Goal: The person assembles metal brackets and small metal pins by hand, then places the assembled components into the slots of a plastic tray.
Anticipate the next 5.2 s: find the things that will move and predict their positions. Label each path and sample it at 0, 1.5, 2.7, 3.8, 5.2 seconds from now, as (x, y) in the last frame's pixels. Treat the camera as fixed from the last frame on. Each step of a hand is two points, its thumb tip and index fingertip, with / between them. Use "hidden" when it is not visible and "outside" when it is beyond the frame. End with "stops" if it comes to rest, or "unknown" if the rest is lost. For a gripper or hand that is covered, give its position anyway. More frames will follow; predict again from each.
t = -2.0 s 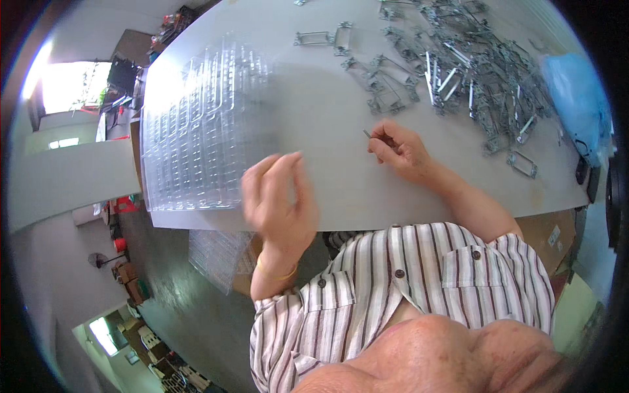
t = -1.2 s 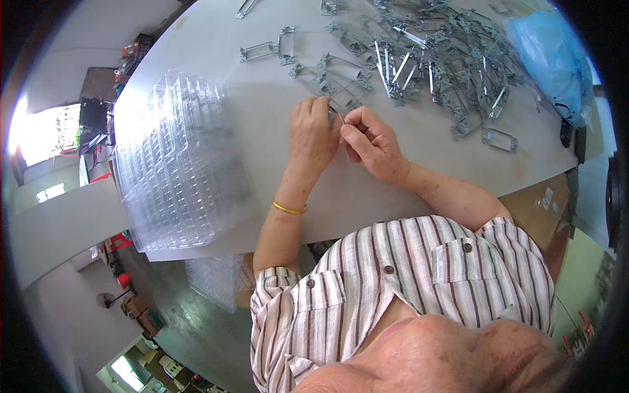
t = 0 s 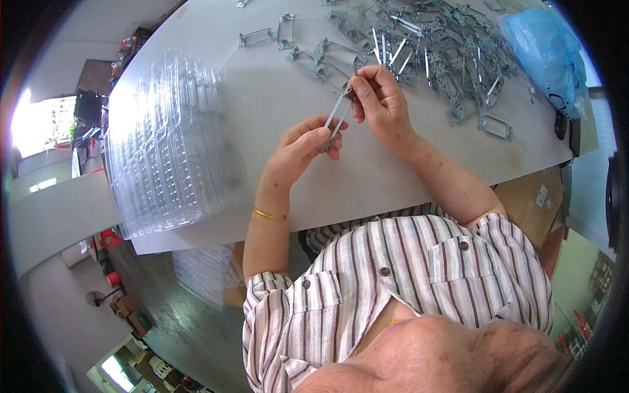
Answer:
small metal pin: (355, 71) (332, 102) (330, 110) stops
rectangular metal bracket: (337, 118) (315, 110) (315, 112) (324, 120) (311, 115)
left hand: (325, 126)/(341, 124) (307, 113)/(322, 115) (307, 116)/(322, 119) (325, 126)/(325, 124) (302, 117)/(319, 118)
right hand: (356, 82)/(357, 82) (341, 110)/(338, 103) (342, 114)/(340, 111) (337, 115)/(335, 116) (339, 117)/(340, 114)

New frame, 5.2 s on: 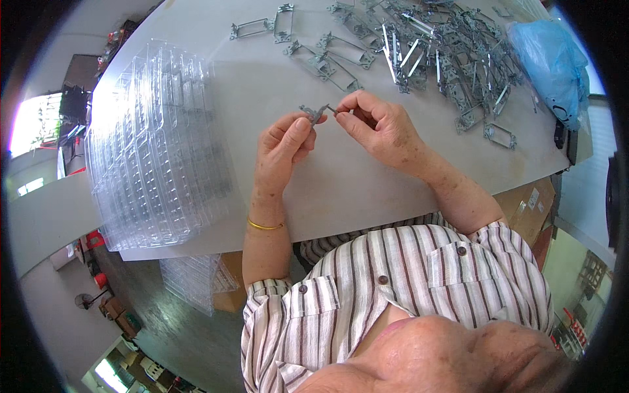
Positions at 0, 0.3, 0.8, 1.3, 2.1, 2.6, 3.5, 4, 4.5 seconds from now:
rectangular metal bracket: (313, 117) (322, 123) (335, 135) (307, 127) (316, 117) (314, 121) (313, 137) (316, 124) (312, 135)
left hand: (303, 118)/(320, 119) (314, 127)/(328, 125) (333, 143)/(337, 142) (294, 116)/(320, 120) (307, 119)/(321, 119) (306, 138)/(313, 97) (308, 132)/(321, 123) (313, 132)/(319, 122) (326, 138)/(322, 124)

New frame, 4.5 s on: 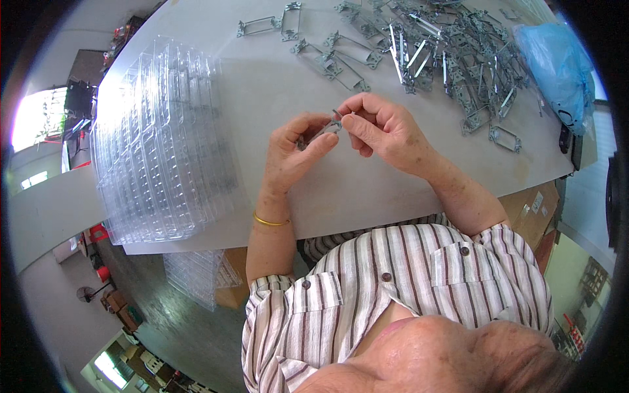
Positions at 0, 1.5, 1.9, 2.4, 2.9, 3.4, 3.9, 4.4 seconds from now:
small metal pin: (337, 114) (340, 112) (351, 127) (358, 115) (345, 115) (333, 122) (342, 104) hidden
rectangular metal bracket: (319, 133) (327, 127) (326, 140) (320, 134) (324, 138) (332, 144) (307, 120) (309, 114)
left hand: (333, 136)/(329, 122) (323, 133)/(330, 126) (335, 144)/(337, 136) (312, 121)/(331, 124) (317, 128)/(334, 127) (330, 143)/(341, 132) (300, 125)/(311, 102) (303, 127)/(302, 94)
right hand: (347, 123)/(340, 118) (350, 114)/(344, 114) (351, 114)/(349, 126) (363, 108)/(367, 106) (353, 123)/(363, 113) (347, 132)/(360, 126) (358, 106)/(360, 105) (350, 113)/(347, 118)

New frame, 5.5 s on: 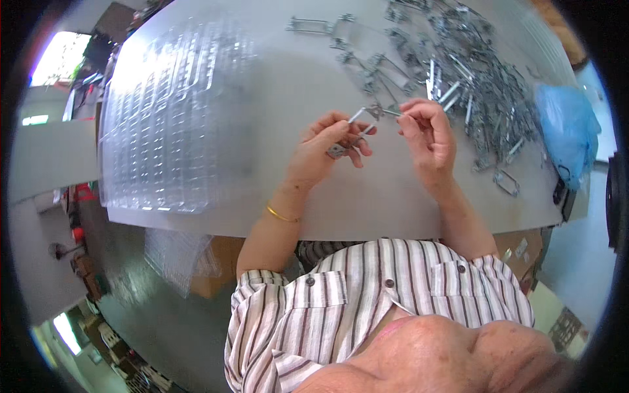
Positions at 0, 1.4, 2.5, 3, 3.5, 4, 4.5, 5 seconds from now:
small metal pin: (391, 113) (377, 121) (376, 119) (378, 120) (378, 124) (397, 111) (376, 128) (389, 112)
rectangular metal bracket: (355, 130) (371, 133) (349, 132) (358, 125) (370, 139) (370, 142) (364, 129) (357, 123)
left hand: (344, 122)/(356, 128) (361, 155)/(361, 155) (340, 126)/(348, 134) (346, 130)/(356, 136) (361, 147)/(361, 156) (359, 147)/(361, 156) (351, 135)/(356, 142) (351, 136)/(354, 140)
right hand: (404, 120)/(408, 116) (389, 130)/(382, 129) (387, 130)/(384, 124) (387, 131)/(387, 128) (390, 124)/(379, 132) (398, 120)/(395, 129) (380, 135)/(378, 139) (389, 122)/(385, 130)

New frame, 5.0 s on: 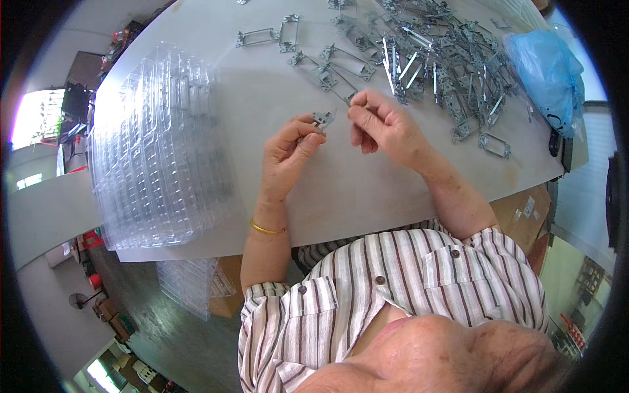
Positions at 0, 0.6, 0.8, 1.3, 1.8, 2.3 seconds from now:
small metal pin: (348, 102) (334, 108) (333, 106) (338, 120) (348, 109) (350, 102)
rectangular metal bracket: (319, 122) (318, 118) (321, 116) (314, 121) (234, 189) (102, 205)
left hand: (315, 137)/(320, 140) (323, 131)/(320, 118) (320, 128)/(314, 115) (327, 140)/(319, 138) (220, 195)/(218, 198) (104, 218)/(104, 217)
right hand: (350, 113)/(349, 121) (342, 117)/(344, 113) (339, 116)/(342, 108) (342, 128)/(342, 121) (351, 117)/(347, 112) (352, 110)/(350, 109)

